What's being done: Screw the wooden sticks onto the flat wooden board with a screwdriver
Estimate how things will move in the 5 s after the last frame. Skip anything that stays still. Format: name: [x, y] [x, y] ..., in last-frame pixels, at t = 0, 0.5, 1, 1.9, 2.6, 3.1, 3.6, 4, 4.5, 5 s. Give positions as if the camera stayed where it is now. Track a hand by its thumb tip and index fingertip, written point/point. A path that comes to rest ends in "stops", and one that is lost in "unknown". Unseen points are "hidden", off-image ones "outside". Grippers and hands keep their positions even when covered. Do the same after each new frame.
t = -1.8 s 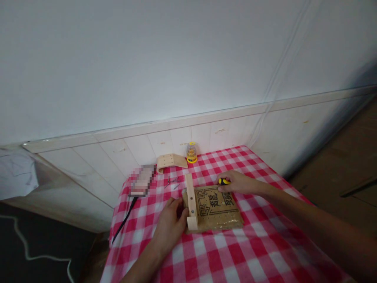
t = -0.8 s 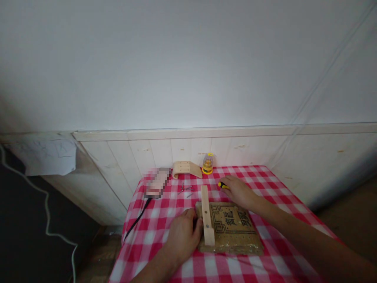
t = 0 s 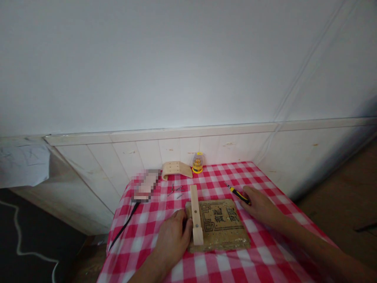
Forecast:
flat brown board with printed characters: [218, 224] [218, 224] [218, 224] [218, 224] [218, 224] [217, 223] [217, 225] [215, 222] [212, 219] [211, 216]
curved wooden stick with two screws: [196, 215] [196, 215] [196, 215] [196, 215] [196, 215] [195, 215] [196, 221] [193, 220] [192, 212] [193, 205]
curved wooden stick with holes: [177, 169] [177, 169] [177, 169] [177, 169] [176, 169] [178, 164] [214, 157] [237, 209] [205, 217] [202, 210]
left hand: [188, 218]/[189, 223] [188, 217]/[189, 223] [183, 211]/[183, 215] [172, 199]/[173, 195] [195, 223]/[194, 199] [191, 215]/[191, 199] [191, 217]/[191, 208] [191, 213]/[188, 200] [190, 211]/[186, 190] [188, 214]/[189, 193]
right hand: [239, 198]/[244, 201] [228, 187]/[229, 187] [207, 180]/[206, 183] [204, 180]/[202, 182] [186, 175]/[185, 173] [189, 167]/[189, 167] [222, 165]/[223, 169] [235, 185]/[241, 191] [206, 197]/[212, 204] [204, 189]/[206, 192]

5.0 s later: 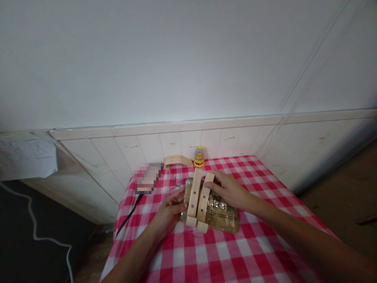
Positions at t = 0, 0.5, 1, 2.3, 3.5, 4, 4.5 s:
flat brown board with printed characters: [212, 208] [208, 208] [202, 218] [197, 214] stops
curved wooden stick with two screws: [194, 197] [195, 183] [192, 185] [199, 187] stops
curved wooden stick with holes: [204, 201] [202, 190] [199, 191] [205, 199] [207, 205] [207, 208] [206, 202]
left hand: [190, 205]/[191, 186] [190, 211]/[182, 178] [189, 200]/[174, 180] [194, 204]/[187, 194] [195, 210]/[184, 194] [198, 217]/[183, 191] [195, 205]/[182, 194]
right hand: [205, 181]/[207, 185] [210, 177]/[214, 180] [208, 183]/[211, 186] [210, 194]/[202, 187] [211, 200]/[205, 194] [213, 208]/[218, 212] [209, 197]/[205, 198]

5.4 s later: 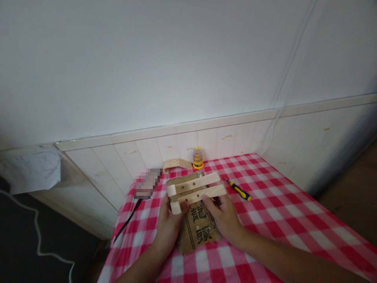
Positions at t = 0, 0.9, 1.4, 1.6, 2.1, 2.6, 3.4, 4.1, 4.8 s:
right hand: [203, 194]/[202, 195] [203, 193]/[202, 192] [201, 192]/[200, 191] [201, 192]/[200, 191] [201, 193]/[200, 191] [202, 194]/[200, 195] [202, 194]/[200, 196] [200, 190]/[200, 186] [198, 194]/[196, 184]

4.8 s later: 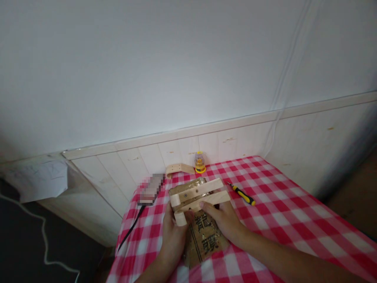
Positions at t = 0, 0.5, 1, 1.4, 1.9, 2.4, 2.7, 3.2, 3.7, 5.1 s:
flat brown board with printed characters: [198, 223] [197, 222] [197, 223] [196, 223] [195, 223] [195, 223] [195, 224] [197, 226] [196, 224] [209, 236]
curved wooden stick with two screws: [197, 192] [195, 192] [196, 192] [195, 191] [191, 190] [191, 191] [191, 191] [192, 191] [190, 190] [214, 209]
curved wooden stick with holes: [201, 204] [201, 204] [201, 204] [200, 203] [195, 202] [195, 203] [196, 203] [196, 204] [194, 202] [218, 225]
left hand: [191, 208]/[182, 201] [191, 208]/[181, 204] [191, 207]/[183, 200] [190, 205]/[183, 196] [187, 204]/[183, 195] [186, 205]/[182, 194] [185, 205]/[182, 198] [187, 205]/[182, 196] [186, 204]/[181, 194] [203, 220]/[200, 209]
right hand: [201, 200]/[198, 190] [200, 200]/[197, 192] [200, 200]/[197, 190] [198, 208]/[196, 193] [201, 210]/[196, 197] [202, 195]/[196, 195] [203, 195]/[194, 193] [204, 195]/[195, 193] [200, 195]/[193, 192] [187, 188]/[187, 191]

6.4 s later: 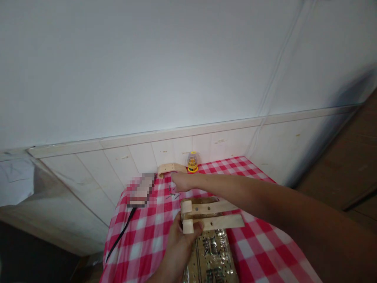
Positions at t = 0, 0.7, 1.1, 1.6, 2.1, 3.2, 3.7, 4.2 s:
flat brown board with printed characters: [209, 244] [205, 238] [203, 239] [200, 240] [199, 238] [197, 239] [197, 239] hidden
curved wooden stick with two screws: [210, 208] [204, 203] [205, 205] [196, 201] [195, 201] [196, 199] [195, 199] hidden
curved wooden stick with holes: [213, 224] [208, 218] [208, 219] [200, 216] [199, 215] [199, 214] [199, 213] hidden
small dark screw: hidden [227, 223] [214, 222] [224, 220] [227, 218] [222, 222] stops
left hand: [203, 220]/[195, 209] [199, 215]/[190, 207] [201, 217]/[189, 206] [191, 216]/[184, 212] [190, 216]/[183, 211] [191, 214]/[183, 208] [192, 214]/[184, 206] unknown
right hand: [173, 190]/[172, 187] [239, 227]/[229, 228] [224, 237]/[214, 226] [235, 235]/[226, 225] [238, 226]/[227, 219] [227, 239]/[217, 230] [231, 239]/[217, 236] [228, 234]/[220, 235]

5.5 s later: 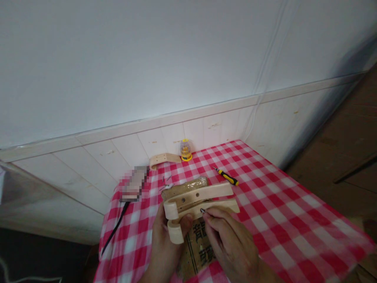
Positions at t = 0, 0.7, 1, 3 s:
small dark screw: [203, 211] [201, 209] [201, 210] [196, 205]
left hand: [191, 213]/[179, 196] [189, 211]/[178, 198] [189, 210]/[180, 199] [188, 206]/[183, 207]
right hand: [210, 219]/[204, 220] [206, 218]/[200, 224] [206, 216]/[201, 227] [210, 231]/[206, 228]

